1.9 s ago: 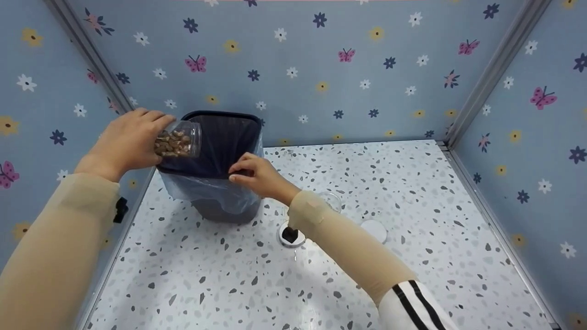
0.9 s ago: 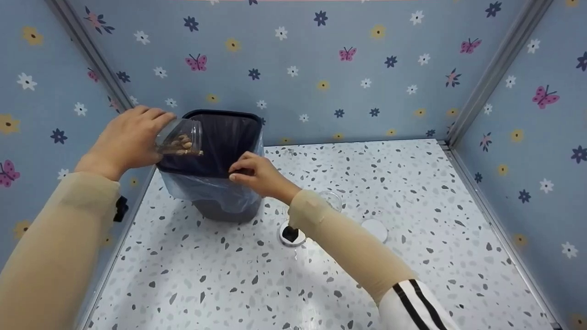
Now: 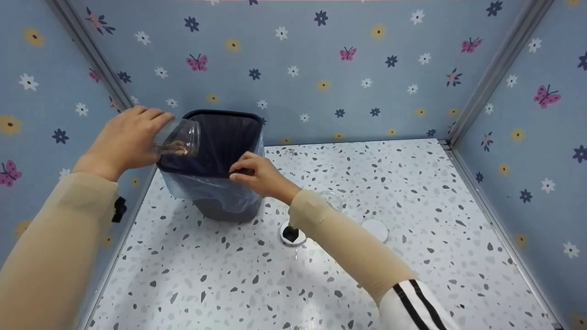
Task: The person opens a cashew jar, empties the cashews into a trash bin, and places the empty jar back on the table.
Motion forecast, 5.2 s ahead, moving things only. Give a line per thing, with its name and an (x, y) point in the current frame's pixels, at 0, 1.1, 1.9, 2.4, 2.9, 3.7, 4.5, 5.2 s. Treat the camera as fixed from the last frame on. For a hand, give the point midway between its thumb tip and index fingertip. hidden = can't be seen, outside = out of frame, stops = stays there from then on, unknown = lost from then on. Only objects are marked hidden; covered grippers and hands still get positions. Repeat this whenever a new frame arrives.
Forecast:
left hand: (159, 130) (162, 129) (163, 130) (165, 127) (165, 131) (161, 138) (166, 136) (169, 136)

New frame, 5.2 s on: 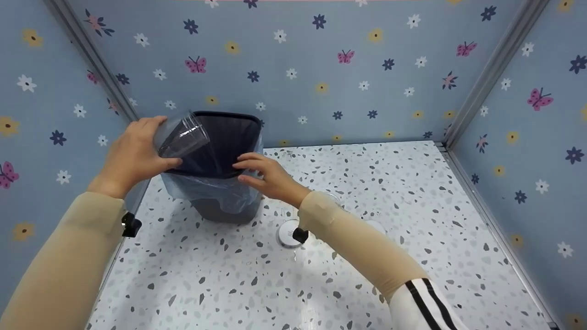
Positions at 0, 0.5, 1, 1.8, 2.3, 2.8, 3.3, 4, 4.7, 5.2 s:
clear plastic jar: (182, 137) (181, 134) (180, 131) (185, 130) (191, 131) (202, 132) (213, 133) (229, 138) (243, 142) (253, 145)
left hand: (169, 137) (168, 134) (168, 133) (175, 133) (183, 134) (194, 135) (204, 135) (222, 139) (236, 145) (245, 148)
right hand: (231, 169) (238, 164) (248, 161) (267, 160) (278, 159) (288, 160) (298, 161) (311, 162) (320, 165) (326, 166)

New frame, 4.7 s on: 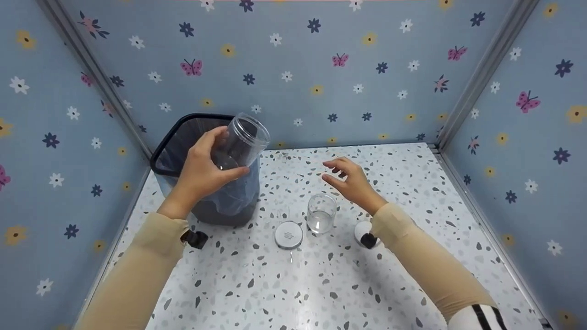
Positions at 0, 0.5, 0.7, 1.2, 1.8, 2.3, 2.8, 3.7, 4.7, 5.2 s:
clear plastic jar: (239, 144) (249, 147) (254, 148) (260, 152) (270, 160) (280, 168) (285, 179) (291, 202) (306, 229) (315, 237)
left hand: (232, 146) (242, 149) (245, 150) (250, 152) (259, 162) (270, 170) (275, 179) (281, 201) (299, 231) (306, 239)
right hand: (316, 166) (322, 168) (325, 168) (331, 169) (338, 171) (346, 172) (353, 174) (358, 179) (360, 187) (359, 191)

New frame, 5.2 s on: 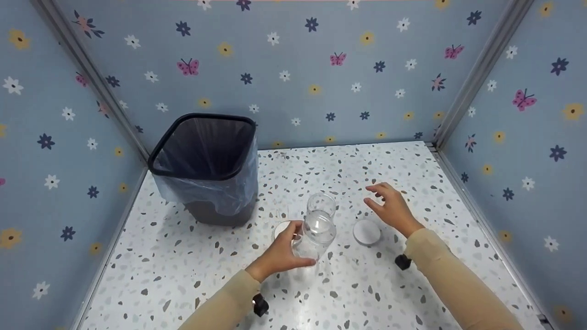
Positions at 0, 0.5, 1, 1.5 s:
clear plastic jar: (315, 237) (320, 244) (325, 249) (320, 252)
left hand: (306, 238) (312, 246) (317, 250) (315, 250)

